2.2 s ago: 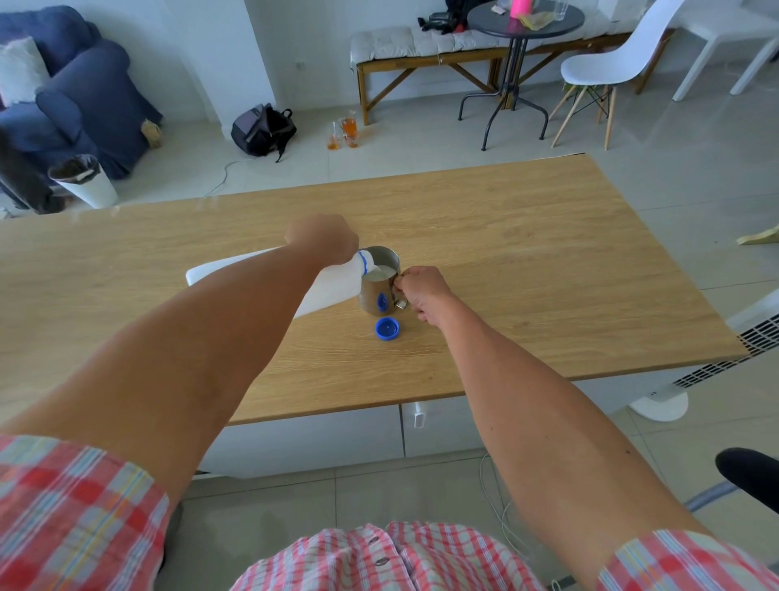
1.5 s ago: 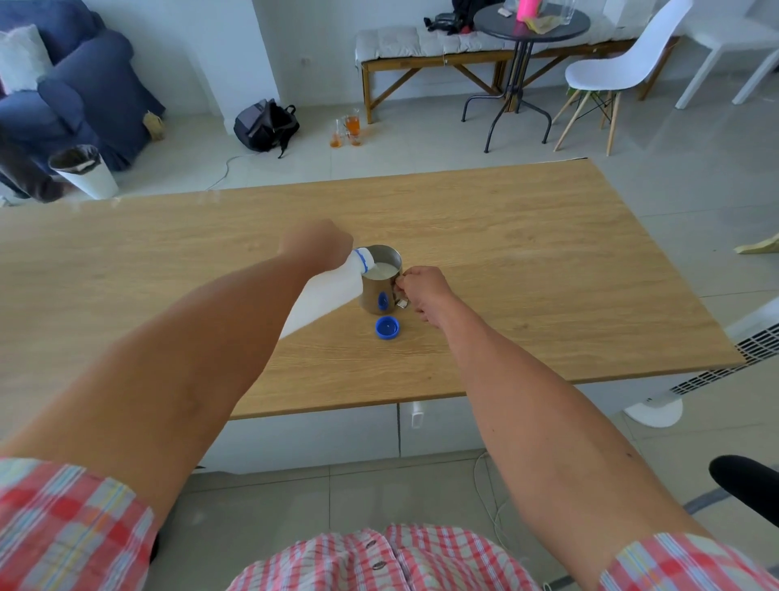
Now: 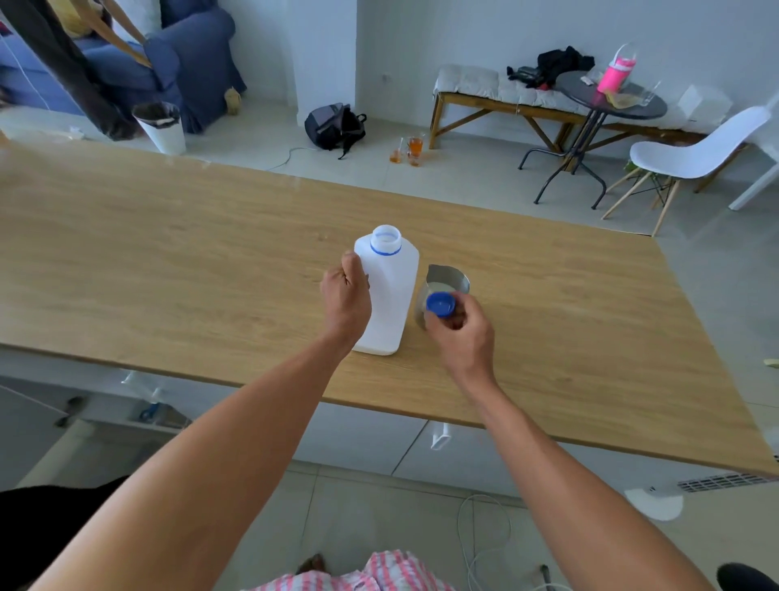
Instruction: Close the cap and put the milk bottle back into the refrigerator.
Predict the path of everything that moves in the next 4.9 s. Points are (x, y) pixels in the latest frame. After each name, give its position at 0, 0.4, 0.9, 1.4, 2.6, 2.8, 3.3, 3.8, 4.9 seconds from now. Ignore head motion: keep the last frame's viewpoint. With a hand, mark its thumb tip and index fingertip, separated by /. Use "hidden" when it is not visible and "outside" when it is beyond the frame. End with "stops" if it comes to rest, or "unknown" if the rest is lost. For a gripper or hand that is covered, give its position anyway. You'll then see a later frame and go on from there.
white plastic milk bottle: (387, 296) (385, 298) (385, 300) (386, 299) (383, 300) (376, 299) (366, 302) (287, 345) hidden
blue bottle cap: (441, 303) (409, 230) (385, 235) (385, 238) (386, 238) (382, 233) (363, 233) (249, 273) hidden
left hand: (350, 261)/(352, 288) (349, 263)/(354, 289) (349, 262)/(355, 285) (346, 262)/(358, 286) (351, 254)/(351, 285) (354, 248)/(345, 281) (333, 258)/(331, 297) (225, 317)/(242, 361) unknown
right hand: (429, 317)/(438, 304) (404, 253)/(405, 221) (399, 254)/(381, 234) (380, 250)/(380, 232) (424, 252)/(419, 260) (433, 305)/(415, 326) (389, 302)/(369, 319) (305, 338)/(293, 359) unknown

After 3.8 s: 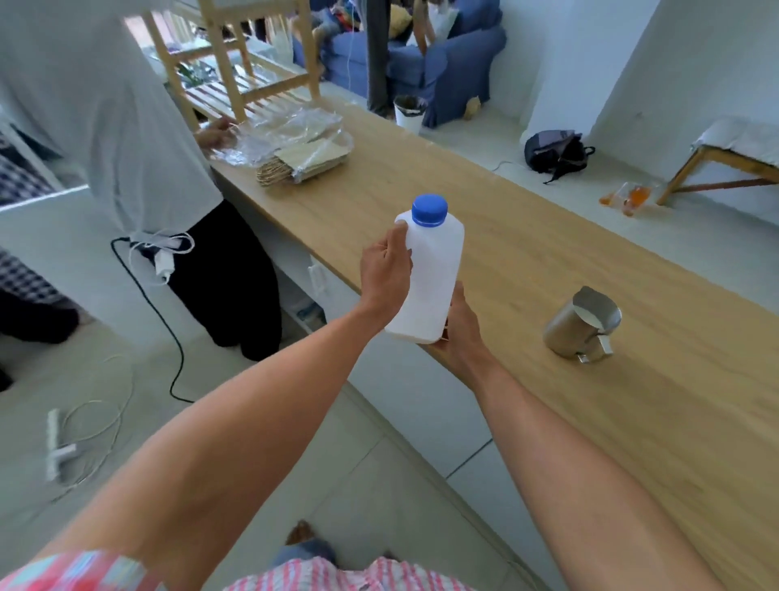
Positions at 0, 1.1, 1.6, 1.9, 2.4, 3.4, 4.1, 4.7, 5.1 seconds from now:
white plastic milk bottle: (427, 275) outside hidden hidden hidden hidden hidden outside outside
blue bottle cap: (428, 208) outside hidden hidden hidden hidden hidden hidden outside
left hand: (400, 227)/(396, 260) outside unknown
right hand: (442, 282)/(423, 297) outside outside unknown

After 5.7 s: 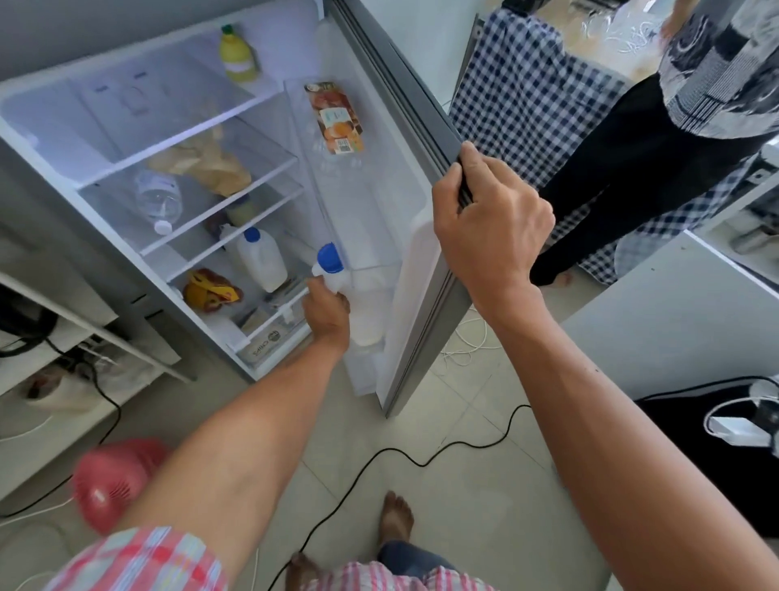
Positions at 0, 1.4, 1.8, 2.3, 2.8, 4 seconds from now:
grey lower refrigerator door: (408, 238) (341, 279) (286, 256) (289, 228) (286, 209) (266, 207)
left hand: (321, 283)/(332, 291) (268, 249)/(267, 216) (172, 227)/(192, 204) outside/(5, 182) (180, 173)/(87, 131) (143, 153)/(40, 103)
right hand: (466, 162)/(467, 147) (322, 179)/(353, 150) (278, 145)/(285, 123) (236, 136)/(236, 98) (209, 157)/(194, 91) (183, 152)/(153, 63)

